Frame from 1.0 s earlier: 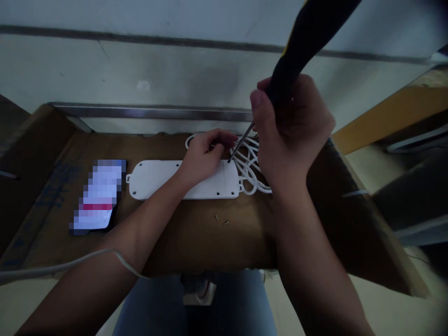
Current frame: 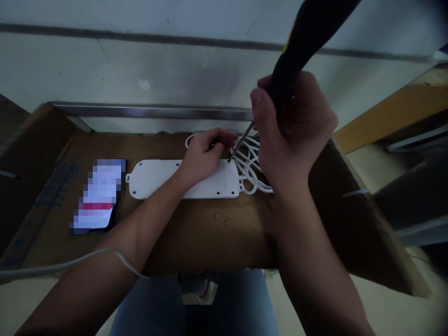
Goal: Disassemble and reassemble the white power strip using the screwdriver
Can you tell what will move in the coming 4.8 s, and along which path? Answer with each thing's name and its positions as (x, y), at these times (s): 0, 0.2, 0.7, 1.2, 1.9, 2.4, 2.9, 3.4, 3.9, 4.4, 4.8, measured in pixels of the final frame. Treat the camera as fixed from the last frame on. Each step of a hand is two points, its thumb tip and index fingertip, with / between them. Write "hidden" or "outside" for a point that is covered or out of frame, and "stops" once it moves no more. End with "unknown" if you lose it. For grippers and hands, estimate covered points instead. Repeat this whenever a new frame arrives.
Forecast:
black and yellow screwdriver: (283, 75) (285, 73) (263, 82) (236, 82) (248, 88) (246, 79) (244, 88) (239, 86) (242, 82) (243, 81) (240, 74)
left hand: (219, 152)/(236, 142) (218, 151)/(235, 141) (212, 136)/(224, 134) (229, 132)/(235, 142) (235, 140)/(238, 147) (234, 135)/(238, 150) (233, 138)/(229, 143) (227, 145)/(222, 146) (225, 147)/(224, 149) (223, 150)/(224, 151) (222, 151)/(224, 151)
right hand: (259, 95)/(257, 94) (258, 92)/(258, 92) (241, 106)/(241, 98) (227, 112)/(225, 94) (223, 111)/(243, 114) (233, 111)/(226, 91) (218, 121)/(229, 111) (215, 126)/(230, 101) (220, 127)/(222, 117) (221, 128)/(218, 121) (221, 129)/(220, 120)

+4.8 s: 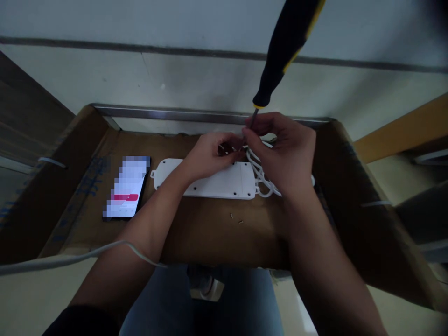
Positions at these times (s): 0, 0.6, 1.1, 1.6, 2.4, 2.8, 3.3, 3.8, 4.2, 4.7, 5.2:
black and yellow screwdriver: (268, 84) (272, 86) (274, 87) (275, 89) (295, 108) (284, 92) (255, 92) (249, 88) (270, 83) (268, 87) (285, 86)
left hand: (243, 154)/(244, 154) (233, 179)/(233, 164) (233, 179)/(233, 165) (232, 165)/(238, 161) (239, 162)/(235, 163) (237, 160)/(235, 162) (238, 158)/(239, 161) (244, 156)/(229, 158) (240, 154)/(241, 157) (245, 156)/(236, 157) (243, 177)/(238, 163)
right hand: (245, 134)/(245, 125) (250, 135)/(244, 125) (251, 134)/(244, 124) (251, 135)/(245, 126) (247, 126)/(239, 121) (252, 122)/(245, 113) (241, 128)/(233, 123) (238, 133)/(236, 125) (249, 132)/(240, 121) (245, 133)/(261, 100) (244, 89)/(261, 96)

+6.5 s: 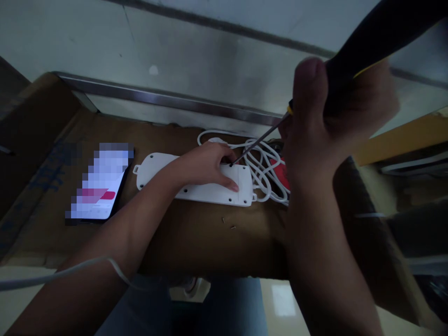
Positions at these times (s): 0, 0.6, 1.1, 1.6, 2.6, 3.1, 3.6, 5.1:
black and yellow screwdriver: (322, 86) (315, 75) (316, 75) (322, 73) (322, 74) (315, 77) (290, 70) (322, 81)
left hand: (236, 191)/(234, 166) (236, 190)/(233, 167) (236, 189)/(233, 167) (236, 189)/(233, 166) (236, 190)/(233, 166) (236, 177)/(240, 164) (237, 164)/(232, 163) (235, 184)/(229, 166)
right hand: (321, 59)/(307, 100) (311, 64)/(310, 73) (319, 62)/(310, 80) (327, 57)/(312, 71) (327, 57)/(315, 76) (302, 69)/(315, 74) (275, 91)/(296, 72) (310, 64)/(302, 101)

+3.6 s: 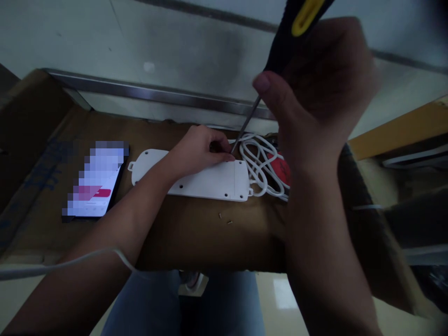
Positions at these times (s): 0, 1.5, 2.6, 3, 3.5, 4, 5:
black and yellow screwdriver: (279, 56) (313, 66) (304, 72) (303, 72) (308, 70) (307, 68) (304, 71)
left hand: (232, 158)/(228, 158) (231, 179)/(225, 161) stops
right hand: (264, 79)/(286, 58) (299, 48)/(294, 89) (287, 57)/(290, 95) (284, 57)/(289, 93) (286, 59)/(291, 93) (294, 51)/(292, 96) (285, 58)/(285, 92)

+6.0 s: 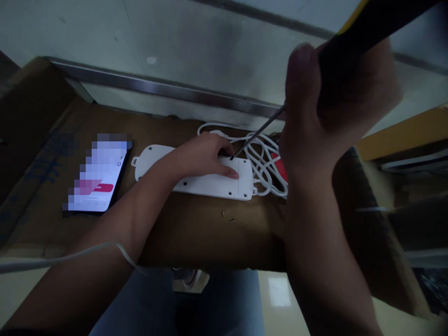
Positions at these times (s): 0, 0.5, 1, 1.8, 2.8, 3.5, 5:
black and yellow screwdriver: (324, 64) (328, 63) (326, 64) (320, 67) (323, 65) (322, 65) (333, 72)
white power strip: (195, 172) (194, 171) (194, 172) (194, 172) (194, 172) (194, 172) (194, 183)
left hand: (236, 178)/(230, 159) (236, 177)/(230, 159) (235, 177)/(230, 159) (235, 177)/(229, 159) (235, 177)/(230, 159) (236, 178)/(229, 159) (240, 187)/(230, 170)
right hand: (310, 49)/(300, 87) (316, 46)/(300, 86) (312, 48)/(299, 87) (305, 52)/(292, 88) (312, 49)/(298, 88) (309, 51)/(297, 89) (302, 56)/(295, 110)

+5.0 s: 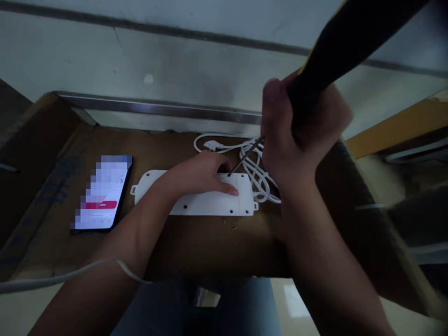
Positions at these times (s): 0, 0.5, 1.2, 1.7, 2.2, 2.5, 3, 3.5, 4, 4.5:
left hand: (238, 194)/(228, 177) (237, 194)/(227, 177) (236, 193)/(227, 178) (236, 193)/(228, 178) (236, 194)/(227, 178) (237, 194)/(228, 177) (237, 195)/(228, 178) (238, 193)/(228, 178) (237, 193)/(228, 177) (239, 171)/(236, 171)
right hand: (271, 82)/(276, 122) (277, 80)/(276, 119) (280, 77)/(279, 115) unknown

